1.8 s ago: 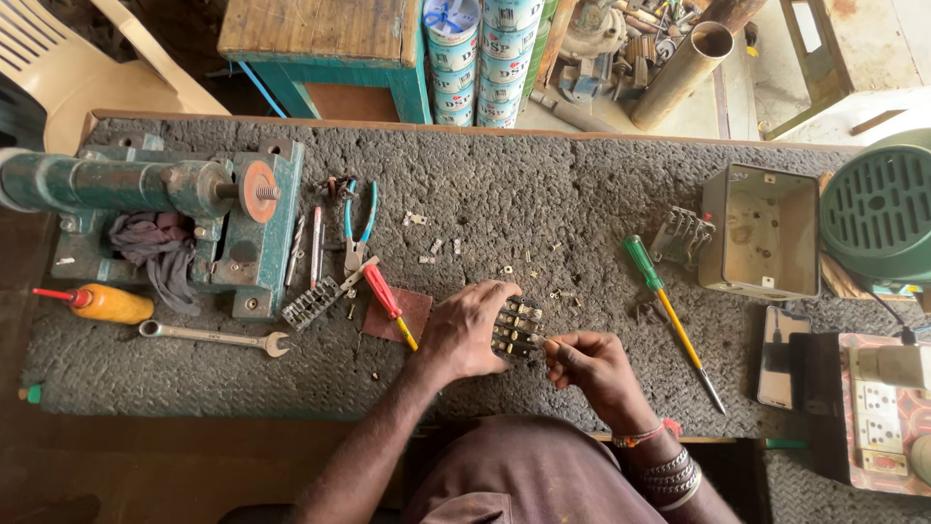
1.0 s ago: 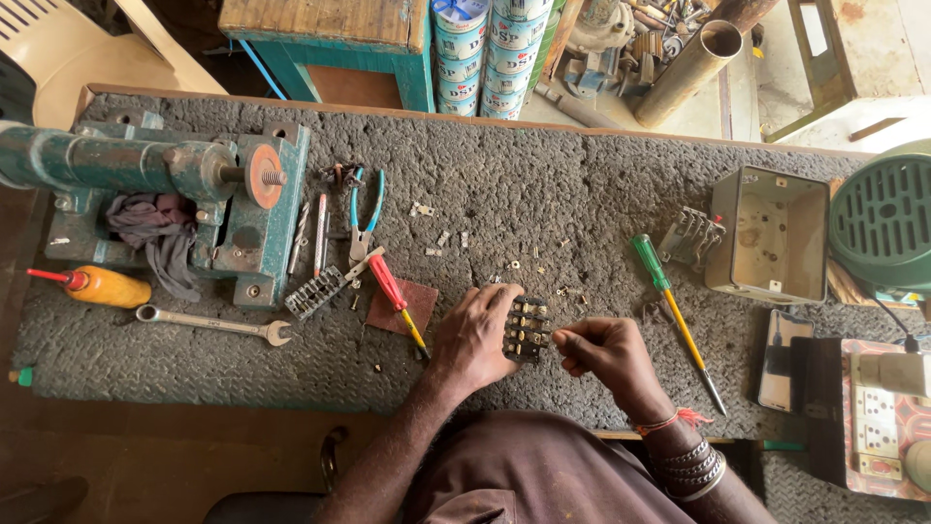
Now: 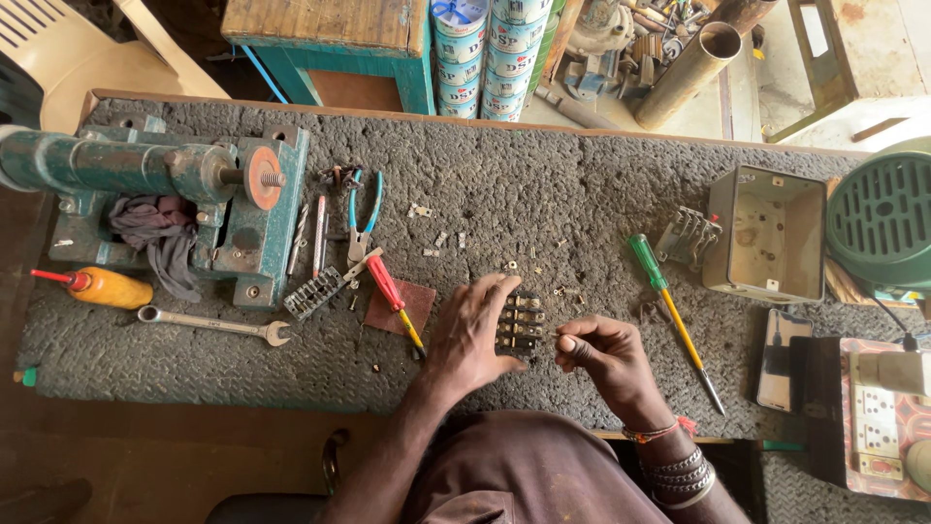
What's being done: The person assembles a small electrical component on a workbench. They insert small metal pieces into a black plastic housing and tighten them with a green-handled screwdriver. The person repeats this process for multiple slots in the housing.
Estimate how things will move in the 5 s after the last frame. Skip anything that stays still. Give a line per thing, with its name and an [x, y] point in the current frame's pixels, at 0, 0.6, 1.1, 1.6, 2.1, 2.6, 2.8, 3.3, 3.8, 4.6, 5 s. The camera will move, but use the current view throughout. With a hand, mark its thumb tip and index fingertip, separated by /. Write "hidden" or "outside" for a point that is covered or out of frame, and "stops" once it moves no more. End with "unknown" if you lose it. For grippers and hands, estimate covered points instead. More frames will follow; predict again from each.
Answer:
black plastic switch housing with metal contacts: [519, 325] [517, 307] [517, 307] [517, 307] [517, 307] [517, 326] [520, 325] [533, 329] stops
small brass screw: [557, 336] [547, 337] [540, 332] [542, 334] [541, 342] [539, 331] [537, 329] [551, 332] stops
left hand: [523, 369]/[511, 277] [544, 347]/[545, 324] [539, 340]/[541, 321] [538, 341]/[537, 313] [535, 346]/[532, 325] [518, 357]/[506, 291] [518, 374]/[516, 289] [523, 356]/[526, 289] stops
right hand: [566, 342]/[559, 336] [559, 343]/[553, 333] [553, 345]/[550, 326] [548, 354]/[546, 331] [550, 359]/[544, 342] [552, 339]/[549, 330] [545, 336]/[542, 331] [559, 340]/[557, 333] stops

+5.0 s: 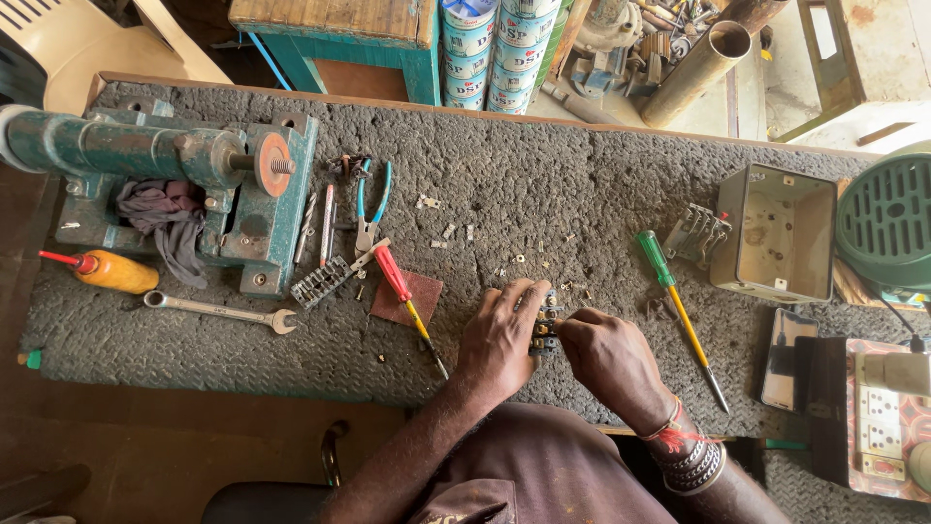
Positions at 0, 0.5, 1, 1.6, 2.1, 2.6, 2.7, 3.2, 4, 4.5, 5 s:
black plastic switch housing with metal contacts: [543, 323] [536, 326] [531, 324] [520, 321] [525, 326] [529, 332] [530, 331] [530, 332] [535, 334] hidden hidden
green-handled screwdriver with yellow shaft: [676, 298] [676, 298] [676, 298] [673, 300] [629, 319] [611, 318] [613, 315] [609, 316] [611, 316] [617, 328] [598, 323]
left hand: [532, 350]/[538, 280] [522, 349]/[530, 278] [515, 348]/[522, 278] [527, 371]/[517, 279] [558, 334]/[580, 304] [548, 319]/[572, 301] [547, 318]/[573, 302] [552, 321]/[570, 304] [559, 321]/[564, 318] [575, 323]/[571, 329] [571, 335]/[584, 321]
right hand: [560, 335]/[561, 338] [555, 334]/[555, 329] [553, 339]/[544, 327] [683, 331]/[694, 326] [587, 324]/[584, 315] [574, 324]/[578, 315] [573, 322]/[579, 309] [571, 323]/[578, 312] [577, 336]/[576, 312] [578, 344]/[578, 319] [567, 341]/[579, 316]

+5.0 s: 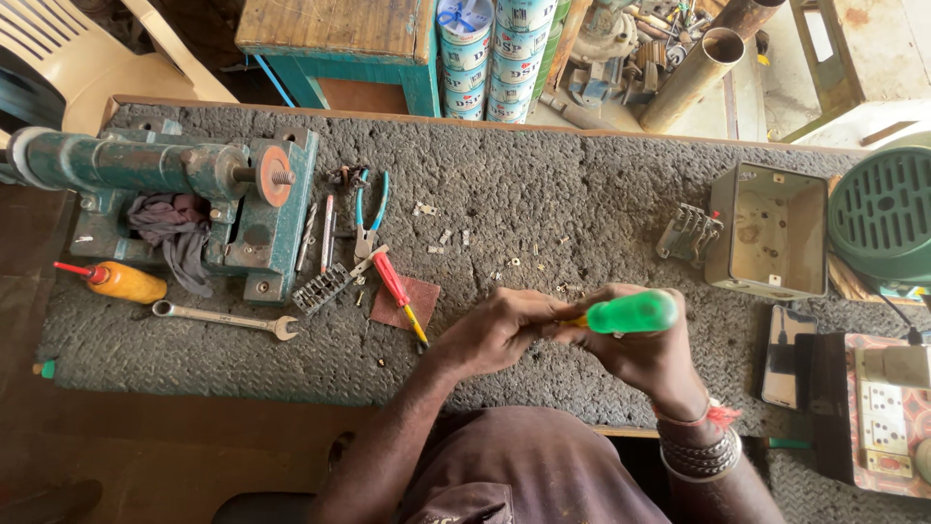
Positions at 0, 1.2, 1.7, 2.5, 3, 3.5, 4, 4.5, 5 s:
black plastic switch housing with metal contacts: hidden [532, 331] [533, 337] [517, 322] [516, 313] stops
green-handled screwdriver with yellow shaft: [588, 320] [598, 317] [589, 310] [657, 261] [643, 278] stops
flat metal contact plate: [423, 210] [423, 210] [423, 210] [423, 210] [423, 210] [423, 210] [426, 209] [540, 325] [535, 338]
left hand: [565, 334]/[578, 321] [566, 323]/[557, 314] [563, 322]/[569, 321] [524, 371]/[508, 270] [498, 368]/[521, 261] [430, 238]/[430, 231] [421, 198]/[426, 195] [529, 330]/[529, 323] [523, 322]/[519, 317]
right hand: [561, 340]/[573, 316] [566, 350]/[574, 319] [573, 337]/[577, 306] [647, 269]/[661, 273] [637, 287]/[653, 280] [643, 285]/[652, 283] [641, 286]/[650, 282] [553, 343]/[552, 332] [544, 353]/[546, 339]

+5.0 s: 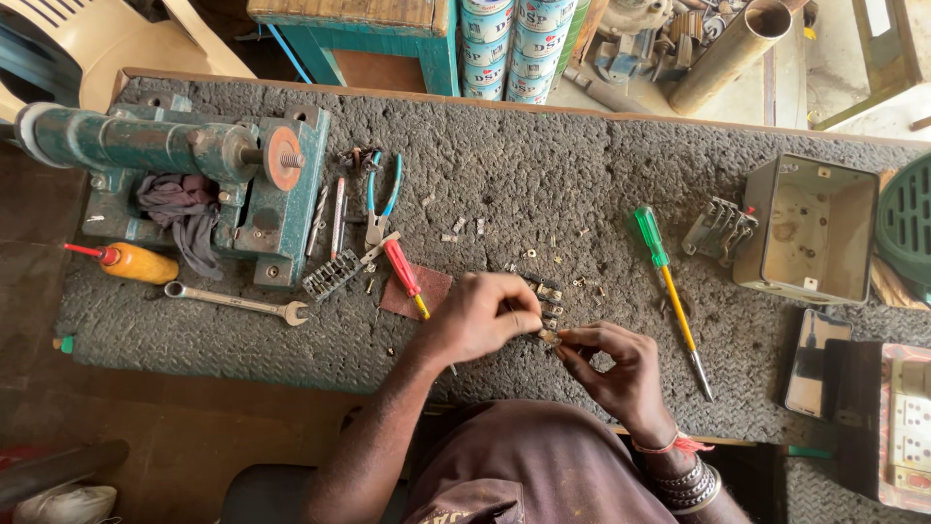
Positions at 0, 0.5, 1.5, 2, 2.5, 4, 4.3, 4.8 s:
small metal washer: [531, 253] [531, 253] [531, 253] [531, 253] [530, 253] [553, 326] [564, 331] [575, 334]
small brass screw: hidden hidden hidden hidden hidden [559, 326] [568, 331] [578, 334]
left hand: [538, 318]/[534, 312] [535, 310]/[524, 299] [525, 350]/[537, 264] [534, 360]/[525, 273] [526, 245]/[529, 237] [550, 330]/[552, 311] [558, 336]/[559, 322] [561, 346]/[570, 326]
right hand: [558, 350]/[561, 337] [546, 346]/[547, 332] [625, 302]/[627, 290] [592, 260]/[594, 250] [592, 223]/[590, 211] [564, 337]/[561, 323] [564, 334]/[567, 329] [583, 334]/[589, 326]

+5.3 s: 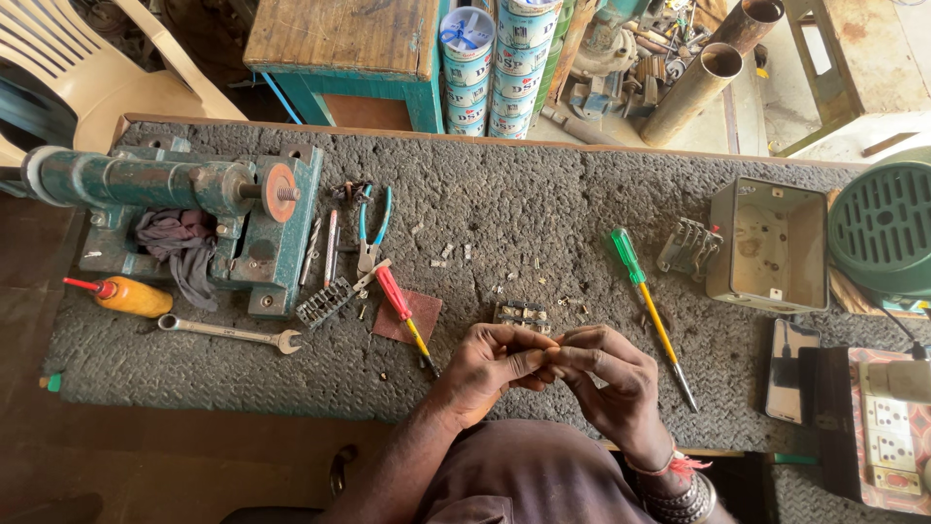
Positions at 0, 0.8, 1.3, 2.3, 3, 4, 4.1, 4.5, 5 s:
left hand: [540, 352]/[553, 347] [540, 370]/[546, 364] [541, 363]/[547, 368] [531, 372]/[522, 340] [536, 382]/[531, 350] [538, 376]/[531, 357] stops
right hand: [551, 365]/[552, 350] [549, 389]/[549, 363] [547, 379]/[555, 358] [549, 375]/[549, 361] [546, 375]/[543, 357] [547, 376]/[544, 358] [548, 376]/[541, 360] [553, 382]/[540, 363] [647, 319]/[672, 315]

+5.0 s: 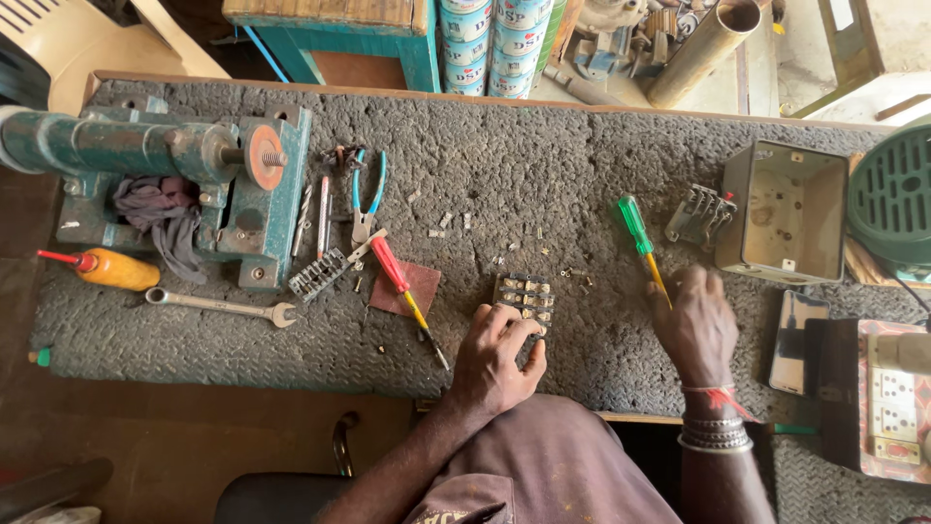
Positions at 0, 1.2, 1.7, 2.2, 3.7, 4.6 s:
green-handled screwdriver with yellow shaft: [653, 268] [665, 354] [670, 354] [641, 357] [599, 349] [591, 343]
left hand: [540, 344]/[535, 331] [545, 336]/[531, 334] [545, 336]/[532, 331] [543, 335]/[532, 330] [550, 337]/[527, 312] [543, 337]/[525, 306]
right hand: [652, 288]/[678, 284] [616, 350]/[625, 334] [617, 349]/[626, 334] [582, 348]/[604, 336] [551, 350]/[561, 331] [547, 346]/[566, 327]

